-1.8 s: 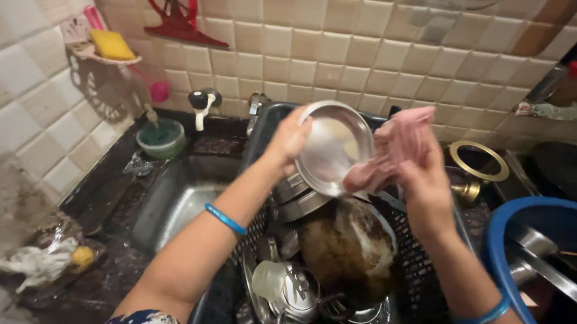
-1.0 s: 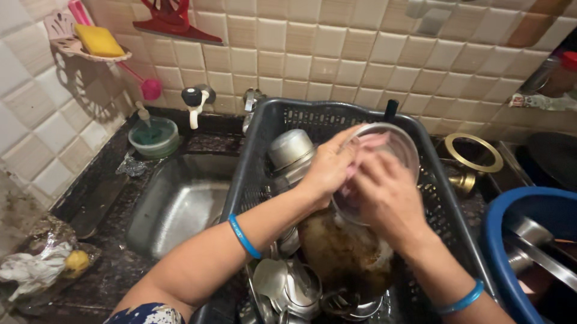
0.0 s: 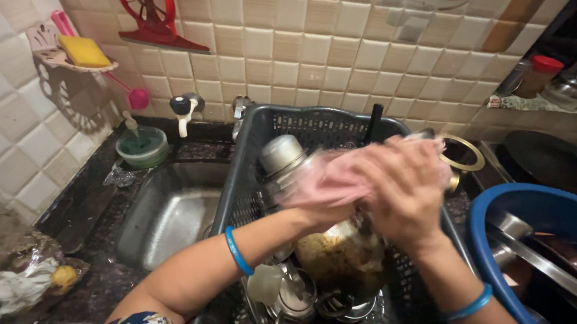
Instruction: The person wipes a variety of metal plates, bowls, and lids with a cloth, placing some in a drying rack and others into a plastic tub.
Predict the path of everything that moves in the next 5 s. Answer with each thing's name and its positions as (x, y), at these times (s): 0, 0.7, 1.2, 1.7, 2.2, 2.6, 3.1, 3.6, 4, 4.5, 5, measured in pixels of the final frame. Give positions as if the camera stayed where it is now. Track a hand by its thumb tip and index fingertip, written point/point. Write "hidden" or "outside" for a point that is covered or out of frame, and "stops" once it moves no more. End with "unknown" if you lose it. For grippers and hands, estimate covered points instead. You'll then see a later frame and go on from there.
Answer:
round steel plate: (362, 149) (386, 130) (391, 130) (563, 192) (538, 244) (520, 252) stops
pink cloth: (347, 177) (392, 181) (446, 202) (575, 297) (533, 302) (563, 314) (388, 186) (361, 206) (361, 213) (357, 217) (356, 215)
small aluminium bowl: (283, 157) (283, 157) (283, 157) (283, 157) (283, 157) (283, 157) (283, 157) (276, 148) (285, 152) (284, 147) (304, 144)
left hand: (381, 201)/(387, 163) (365, 155)/(379, 136) (329, 131)/(345, 121) (468, 219)/(474, 154) (514, 274)/(512, 256) (512, 272)/(506, 247) (384, 166)/(377, 150) (299, 158)/(302, 154) (293, 154)/(280, 141) (301, 125)/(262, 121) (314, 140)/(293, 117)
right hand: (371, 185)/(368, 165) (365, 185)/(372, 165) (448, 159)/(439, 154) outside (572, 265)/(566, 264) (572, 270)/outside (396, 174)/(387, 149) (359, 213)/(360, 190) (361, 220)/(355, 192) (360, 225)/(352, 199) (353, 223)/(341, 195)

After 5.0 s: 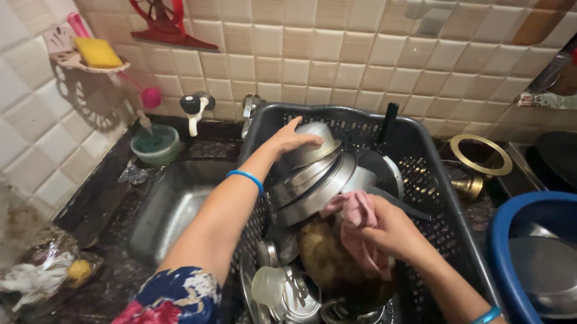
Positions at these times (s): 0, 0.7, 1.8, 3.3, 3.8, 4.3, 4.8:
pink cloth: (359, 225) (429, 164) hidden (480, 182) (413, 199) (428, 239) (463, 195)
small aluminium bowl: (312, 144) (383, 187) (396, 182) (386, 202) (387, 181) (389, 173) (397, 181)
left hand: (320, 142)/(300, 117) (359, 181)/(373, 160) (365, 182)/(378, 158) (355, 169)/(360, 184) (379, 193)/(371, 193) (402, 230)/(386, 219) (349, 174)/(342, 133)
right hand: (355, 233)/(344, 203) (392, 177)/(404, 144) (374, 235)/(373, 212) (426, 206)/(422, 183) (390, 201)/(409, 179) (414, 190)/(393, 176) (457, 185)/(453, 169)

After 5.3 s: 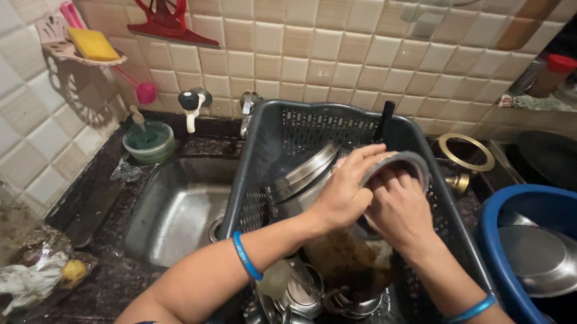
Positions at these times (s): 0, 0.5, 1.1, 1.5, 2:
pink cloth: (386, 180) (400, 164) outside outside outside
small aluminium bowl: (393, 180) (383, 204) (509, 197) outside outside
left hand: (361, 194)/(387, 158) (380, 191)/(388, 173) (486, 232)/(536, 238) outside outside
right hand: (365, 205)/(368, 189) (393, 181)/(401, 169) (574, 203)/(531, 216) outside outside

